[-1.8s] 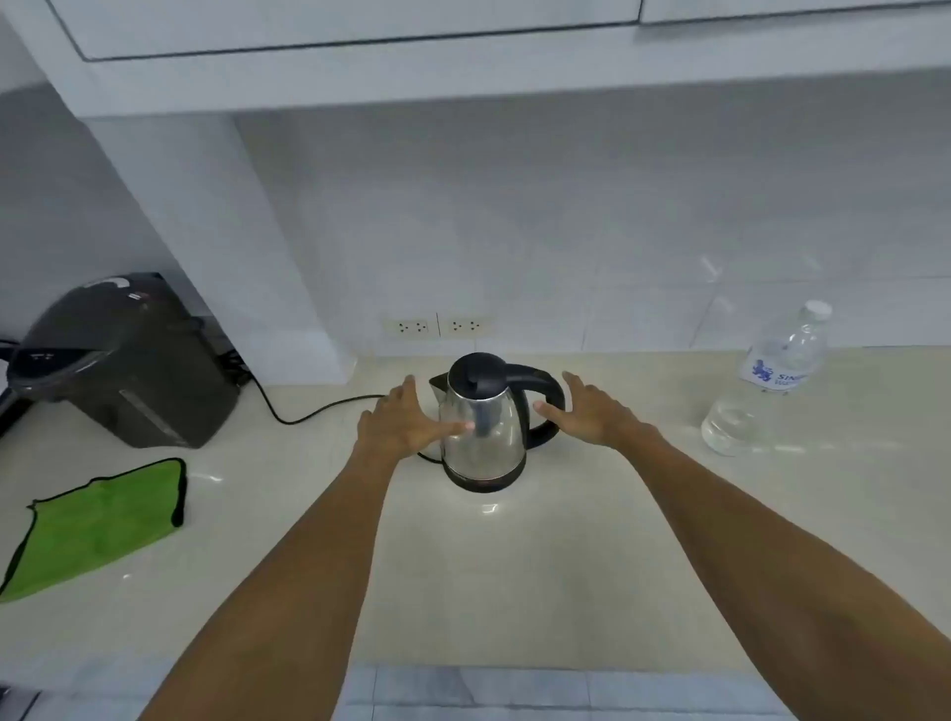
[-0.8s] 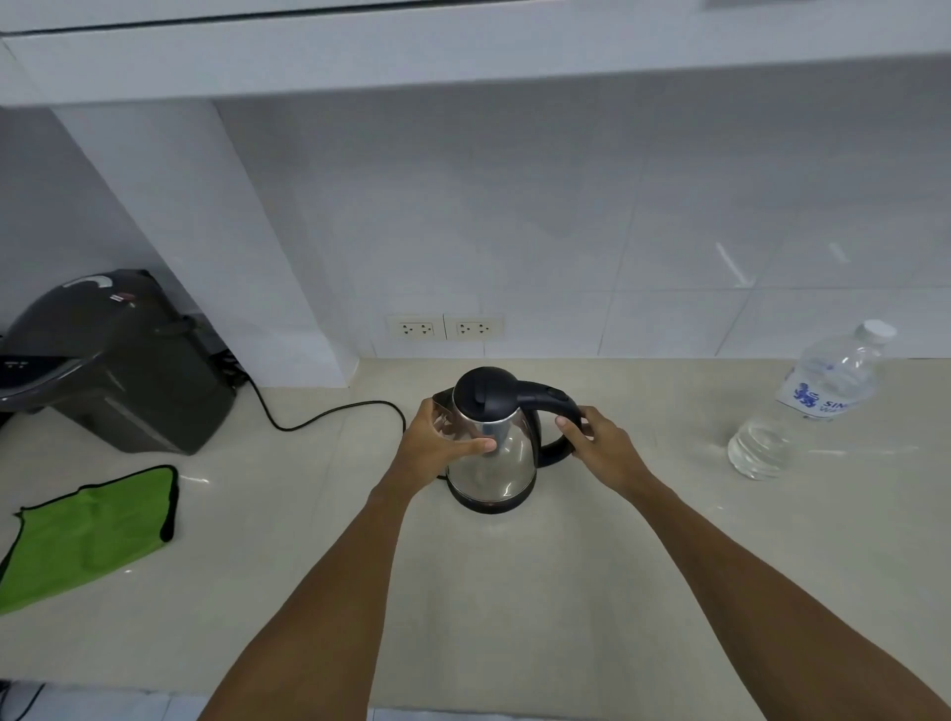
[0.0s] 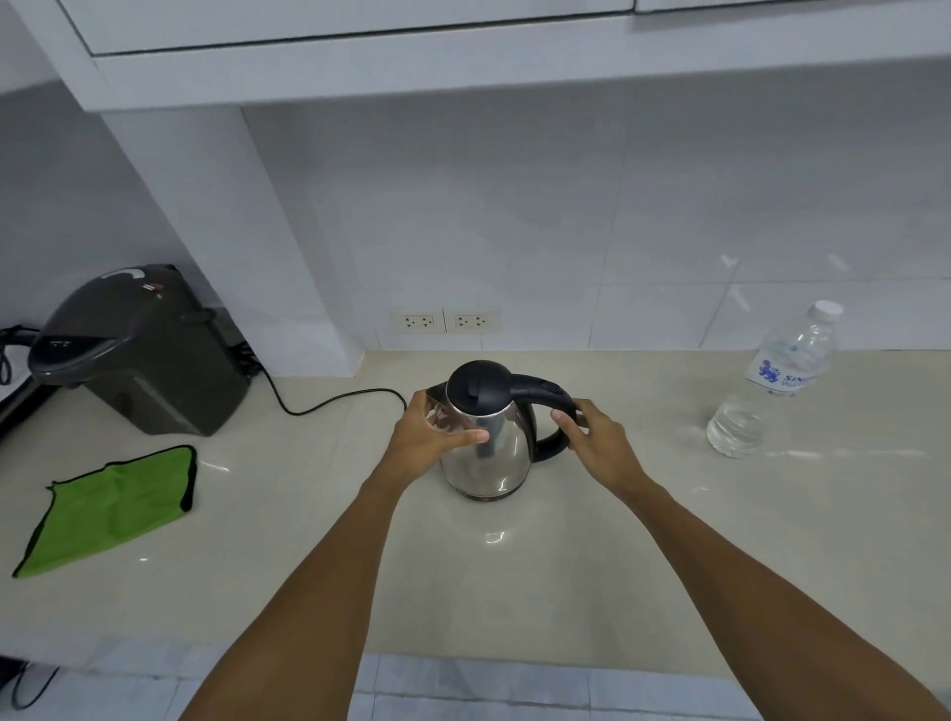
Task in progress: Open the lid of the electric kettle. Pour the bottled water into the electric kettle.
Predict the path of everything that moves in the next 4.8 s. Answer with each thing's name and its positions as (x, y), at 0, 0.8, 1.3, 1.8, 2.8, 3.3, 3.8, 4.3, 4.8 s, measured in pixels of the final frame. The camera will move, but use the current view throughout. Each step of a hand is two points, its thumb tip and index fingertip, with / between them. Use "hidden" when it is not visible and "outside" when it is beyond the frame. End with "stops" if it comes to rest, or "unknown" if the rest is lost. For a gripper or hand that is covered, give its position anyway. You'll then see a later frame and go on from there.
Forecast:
stainless steel electric kettle with black lid and handle: (484, 439) (480, 541) (482, 528) (480, 532) (481, 532) (484, 530) (486, 527) (486, 527) (478, 508)
left hand: (489, 434)/(451, 397) (479, 551)/(443, 495) (486, 540)/(446, 487) (490, 542)/(447, 489) (487, 540)/(445, 486) (487, 542)/(446, 487) (487, 543)/(447, 488) (484, 544)/(444, 486) (547, 487)/(499, 399)
right hand: (556, 412)/(560, 408) (559, 524)/(568, 512) (545, 463)/(551, 436) (468, 471)/(482, 446) (496, 453)/(489, 437) (546, 450)/(537, 433) (577, 473)/(565, 464) (585, 479)/(579, 472) (643, 500)/(676, 439)

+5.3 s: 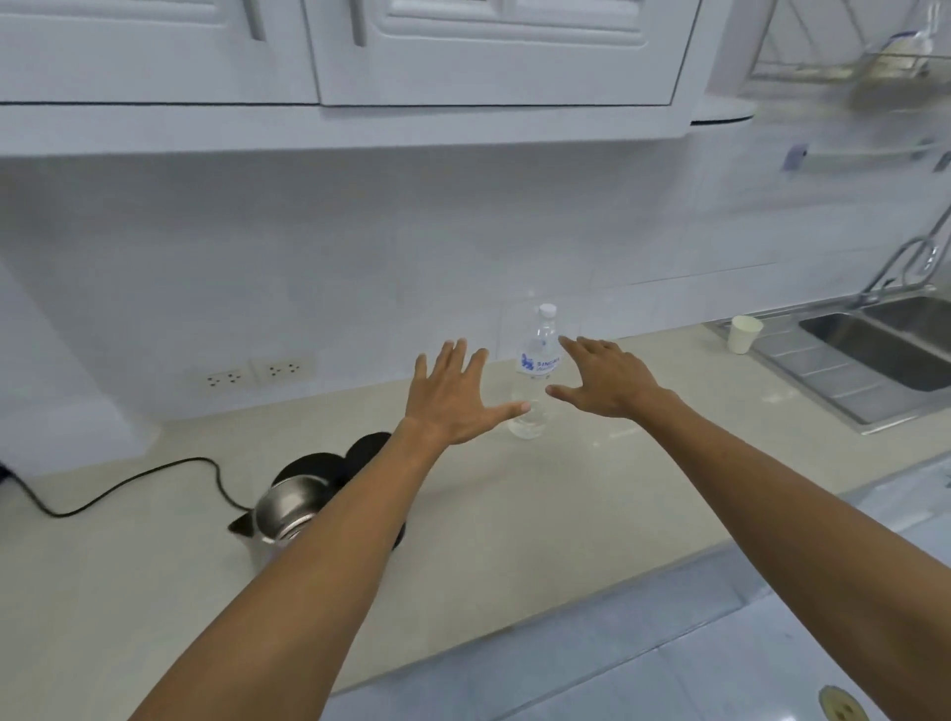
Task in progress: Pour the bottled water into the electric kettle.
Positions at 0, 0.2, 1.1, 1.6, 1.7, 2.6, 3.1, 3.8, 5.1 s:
clear plastic water bottle with blue and white label: (536, 375) (536, 375) (541, 362) (545, 327) (544, 319) (428, 518) (236, 576) (117, 641) (139, 624)
small white bottle cap: (547, 311) (547, 311) hidden hidden hidden (461, 381) (304, 422) (312, 437) (344, 449)
left hand: (530, 401)/(481, 344) (554, 377)/(507, 334) (565, 368)/(526, 354) (569, 334)/(537, 312) (571, 325)/(536, 304) (471, 522)/(452, 468) (287, 582)/(275, 505) (167, 660)/(167, 588) (176, 648)/(168, 587)
right hand: (547, 387)/(564, 335) (562, 359)/(575, 314) (536, 299)/(552, 297) (542, 248)/(564, 260) (540, 238)/(564, 250) (426, 359)/(478, 389) (247, 412)/(308, 426) (302, 448)/(297, 439) (337, 457)/(334, 449)

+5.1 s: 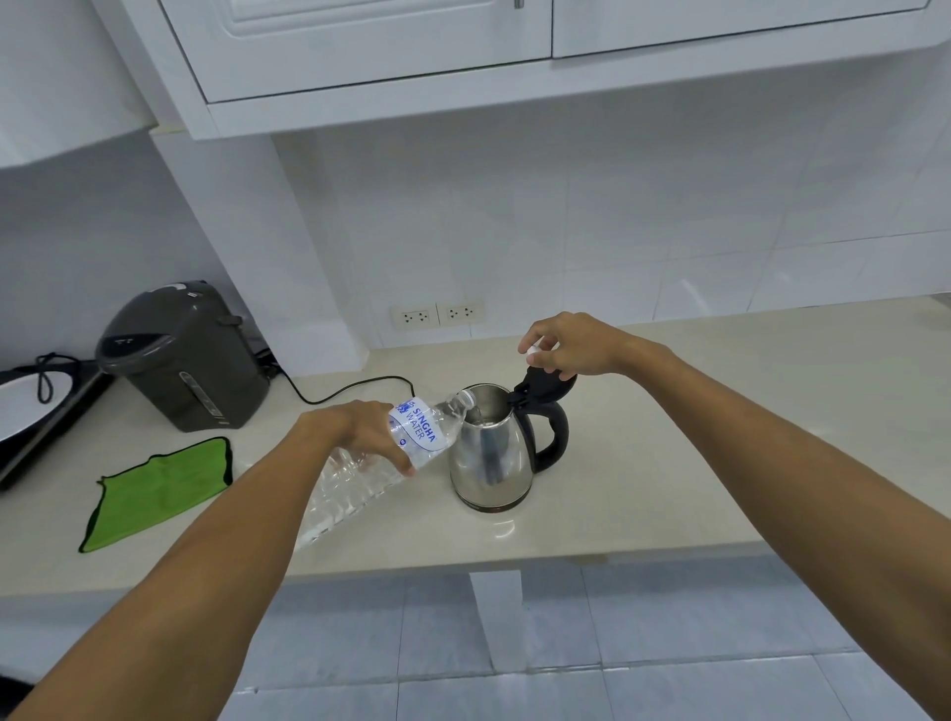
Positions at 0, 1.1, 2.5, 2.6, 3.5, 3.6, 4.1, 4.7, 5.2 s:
clear plastic water bottle with blue and white label: (383, 461) (386, 460) (395, 463) (397, 464) (475, 471) (478, 472) (477, 465) (477, 470) (490, 474)
small white bottle cap: (535, 354) (536, 356) (518, 376) (511, 379) (527, 368) (533, 372) (526, 357) (529, 363) (539, 368)
left hand: (412, 477)/(401, 440) (412, 481)/(399, 446) (421, 477)/(409, 443) (427, 477)/(415, 443) (511, 482)/(504, 432) (515, 484)/(507, 434) (516, 475)/(508, 425) (516, 483)/(505, 429) (524, 485)/(516, 436)
right hand: (531, 357)/(526, 354) (532, 361)/(526, 357) (525, 388)/(511, 377) (518, 390)/(504, 378) (550, 373)/(534, 363) (534, 370)/(544, 370) (533, 364)/(524, 352) (532, 366)/(526, 364) (528, 354)/(577, 367)

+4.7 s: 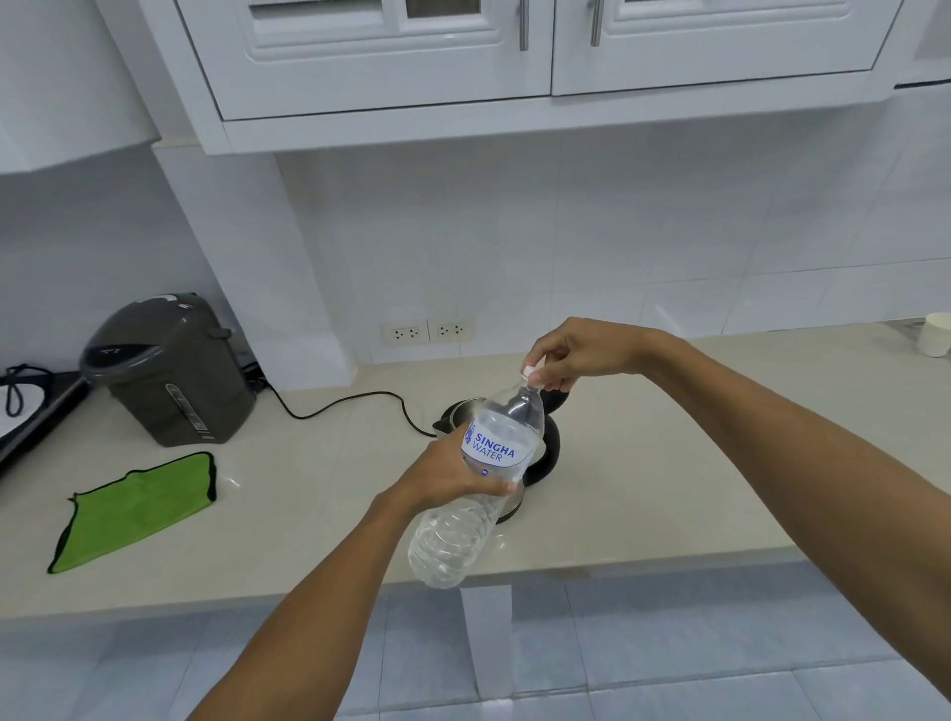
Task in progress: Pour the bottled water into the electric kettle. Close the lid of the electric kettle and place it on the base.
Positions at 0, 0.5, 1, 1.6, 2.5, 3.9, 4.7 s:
stainless steel electric kettle with black lid and handle: (462, 416) (462, 416) (462, 416) (462, 416) (462, 416) (482, 448) (472, 449)
clear plastic water bottle with blue and white label: (480, 477) (491, 480) (557, 481) (673, 390) (663, 347) stops
small white bottle cap: (533, 372) (541, 376) (603, 381) (698, 319) (678, 290) stops
left hand: (516, 491)/(504, 439) (523, 493)/(514, 446) (598, 494)/(563, 443) (704, 406)/(668, 376) (680, 365)/(653, 342) (516, 431)/(467, 392) (489, 462)/(448, 422)
right hand: (531, 377)/(525, 376) (528, 366)/(573, 378) (561, 390)/(590, 400) (666, 368)/(682, 335) (660, 331)/(675, 302) (535, 419)/(546, 356) (464, 430)/(460, 381)

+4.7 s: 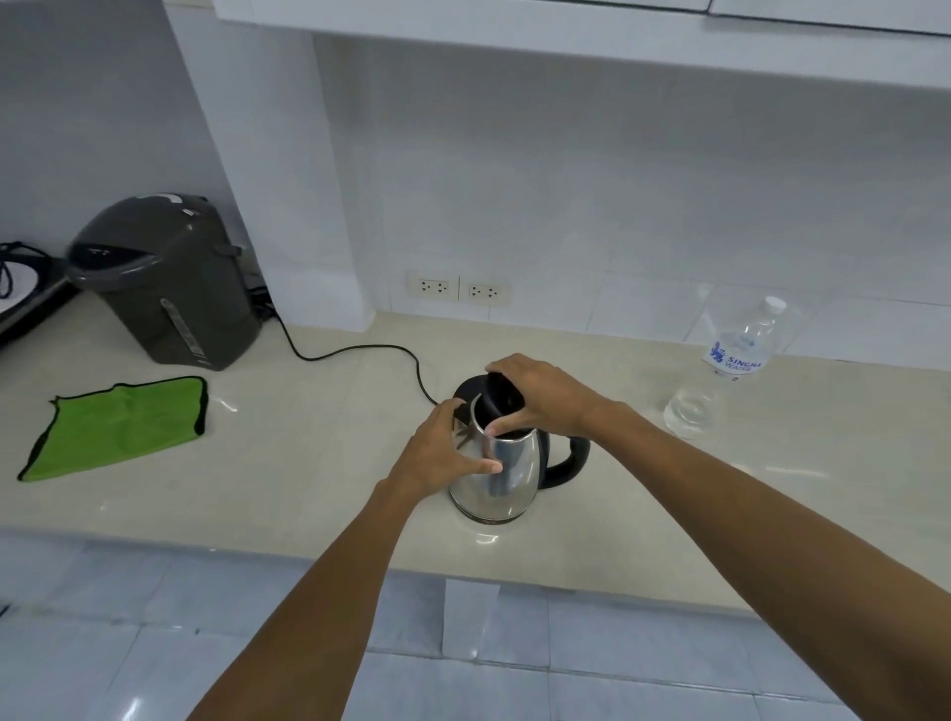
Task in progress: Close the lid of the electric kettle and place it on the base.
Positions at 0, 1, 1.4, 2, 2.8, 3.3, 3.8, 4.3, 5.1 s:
stainless steel electric kettle with black lid and handle: (495, 464) (494, 462) (495, 463) (494, 461) (494, 458) (502, 378) (492, 372) (491, 380) (492, 380)
left hand: (507, 470)/(466, 409) (501, 469)/(470, 414) (500, 468)/(470, 414) (501, 469)/(471, 412) (499, 464)/(469, 419) (510, 369)/(478, 331) (498, 358)/(473, 323) (500, 365)/(472, 330) (503, 364)/(466, 331)
right hand: (486, 431)/(491, 369) (486, 428)/(484, 381) (485, 429)/(483, 383) (506, 433)/(517, 376) (572, 436)/(575, 425) (583, 348)/(586, 340) (561, 338)/(564, 333) (557, 346)/(561, 341) (567, 324)/(560, 341)

